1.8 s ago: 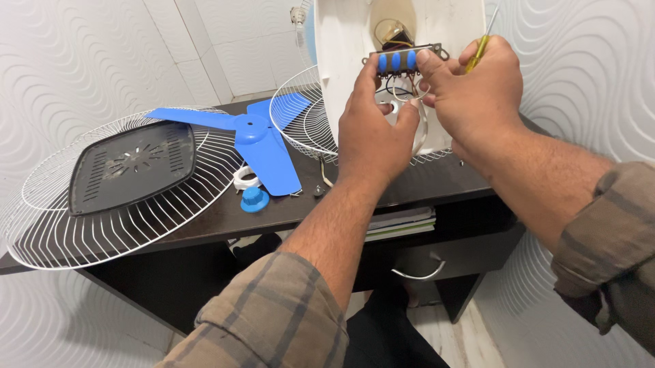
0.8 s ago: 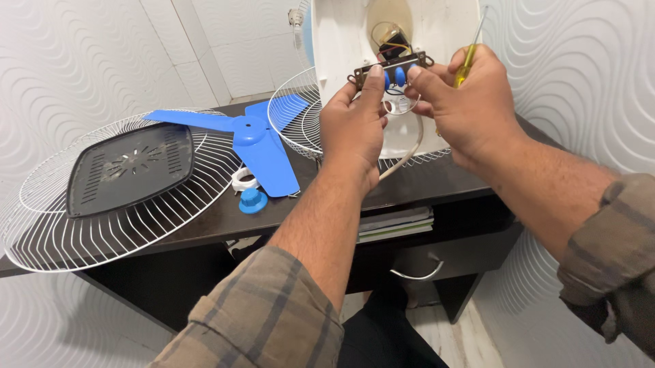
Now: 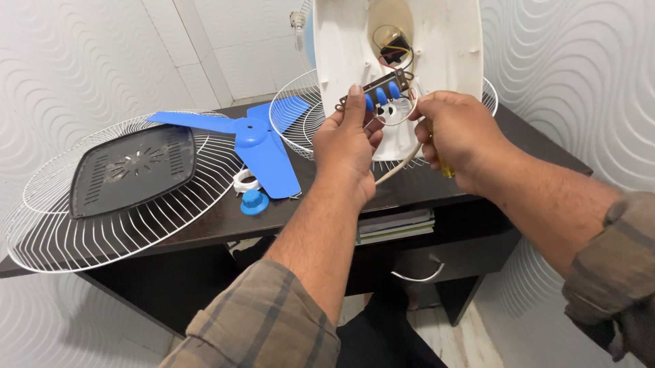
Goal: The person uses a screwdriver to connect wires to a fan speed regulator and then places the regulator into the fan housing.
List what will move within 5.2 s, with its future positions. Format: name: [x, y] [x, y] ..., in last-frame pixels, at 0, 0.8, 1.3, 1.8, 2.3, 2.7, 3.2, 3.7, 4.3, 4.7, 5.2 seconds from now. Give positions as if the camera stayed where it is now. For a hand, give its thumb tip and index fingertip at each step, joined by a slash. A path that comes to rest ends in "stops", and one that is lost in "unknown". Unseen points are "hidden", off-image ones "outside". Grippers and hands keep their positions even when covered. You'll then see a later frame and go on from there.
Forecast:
fan speed regulator with blue buttons: [376, 93] [386, 107] [382, 112] [390, 120] [390, 120] [388, 121] [373, 114] [376, 117] [371, 118] [380, 119] [388, 119]
yellow-handled screwdriver: [440, 153] hidden hidden hidden hidden hidden hidden hidden hidden [502, 119] [512, 134]
left hand: [355, 88]/[369, 102] [386, 105]/[376, 106] [376, 100]/[369, 103] [377, 103]/[380, 112] [376, 106]/[370, 116] [377, 107]/[369, 118] [355, 100]/[367, 114] [362, 98]/[362, 113] [355, 105]/[362, 117] [378, 123]/[372, 119] [385, 118]/[380, 122]
right hand: [421, 105]/[413, 121] [408, 82]/[421, 120] [402, 88]/[416, 129] [412, 79]/[421, 122] [409, 88]/[426, 141] [407, 89]/[431, 145] [423, 95]/[427, 137] [420, 95]/[421, 137] [488, 52]/[469, 104] [557, 52]/[508, 99] [482, 137]/[489, 149]

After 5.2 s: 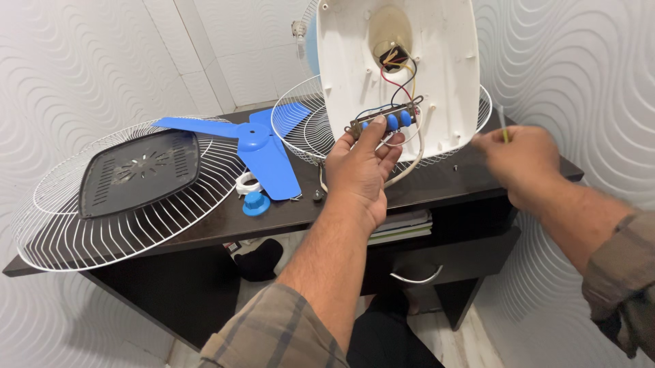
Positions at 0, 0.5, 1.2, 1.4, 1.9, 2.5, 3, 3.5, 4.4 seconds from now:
fan speed regulator with blue buttons: [385, 122] [391, 127] [372, 92] [378, 79] [381, 74] [382, 83] [396, 88] [397, 95] [386, 89]
yellow-handled screwdriver: [506, 135] [482, 155] [483, 153] [485, 152] [488, 151] [542, 87] [492, 76] [492, 76] [476, 71]
small metal screw: [455, 168] hidden hidden hidden hidden hidden [434, 75] [431, 82] [418, 77]
left hand: [381, 120]/[377, 124] [388, 126]/[381, 134] [369, 93]/[347, 99] [373, 81]/[351, 89] [375, 76]/[352, 86] [377, 79]/[350, 87] [395, 91]/[363, 90] [398, 98]/[369, 94] [385, 105]/[353, 81]
right hand: [476, 138]/[484, 150] [454, 171]/[468, 167] [460, 166]/[471, 174] [460, 164]/[468, 171] [464, 169]/[467, 174] [496, 79]/[498, 69] [440, 80]/[443, 77] [437, 82]/[447, 80] [424, 78]/[436, 76]

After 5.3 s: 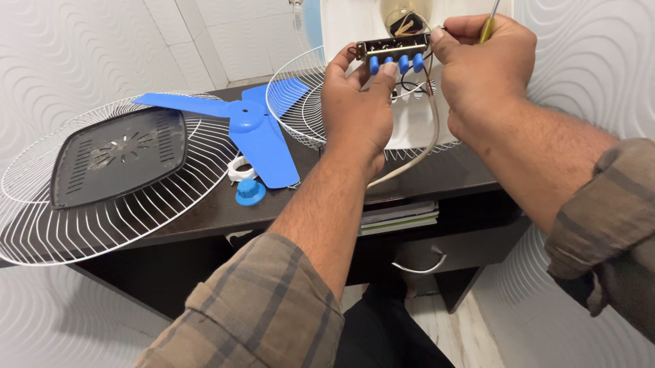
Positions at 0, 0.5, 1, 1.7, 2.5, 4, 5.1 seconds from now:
yellow-handled screwdriver: [486, 31] [482, 28] [483, 36] [442, 99] [436, 95] [451, 65] [453, 74]
left hand: [392, 67]/[361, 48] [389, 56]/[363, 54] [387, 51]/[365, 57] [381, 61]/[352, 66] [383, 63]/[352, 65] [383, 61]/[356, 60] [386, 64]/[366, 62]
right hand: [435, 34]/[446, 30] [431, 29]/[443, 27] [434, 44]/[446, 32] [429, 109]/[415, 87] [433, 82]/[426, 88] [455, 43]/[430, 54] [451, 45]/[440, 59]

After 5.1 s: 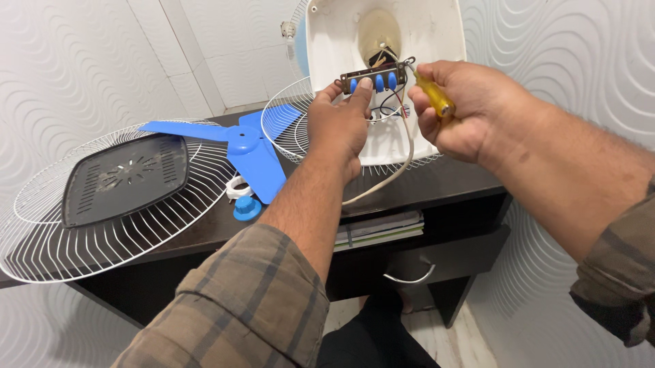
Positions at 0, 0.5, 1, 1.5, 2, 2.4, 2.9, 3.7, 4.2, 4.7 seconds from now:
yellow-handled screwdriver: [430, 90] [430, 94] [429, 108] [426, 104] [426, 101] [424, 88] [423, 91] [424, 98] [425, 95] [431, 84]
right hand: [425, 65]/[417, 77] [424, 68]/[417, 88] [412, 93]/[417, 99] [407, 86]/[416, 95] [408, 81]/[417, 88] [418, 65]/[413, 75] [421, 68]/[415, 81] [415, 77]/[409, 88] [421, 70]/[413, 86] [428, 63]/[421, 69]

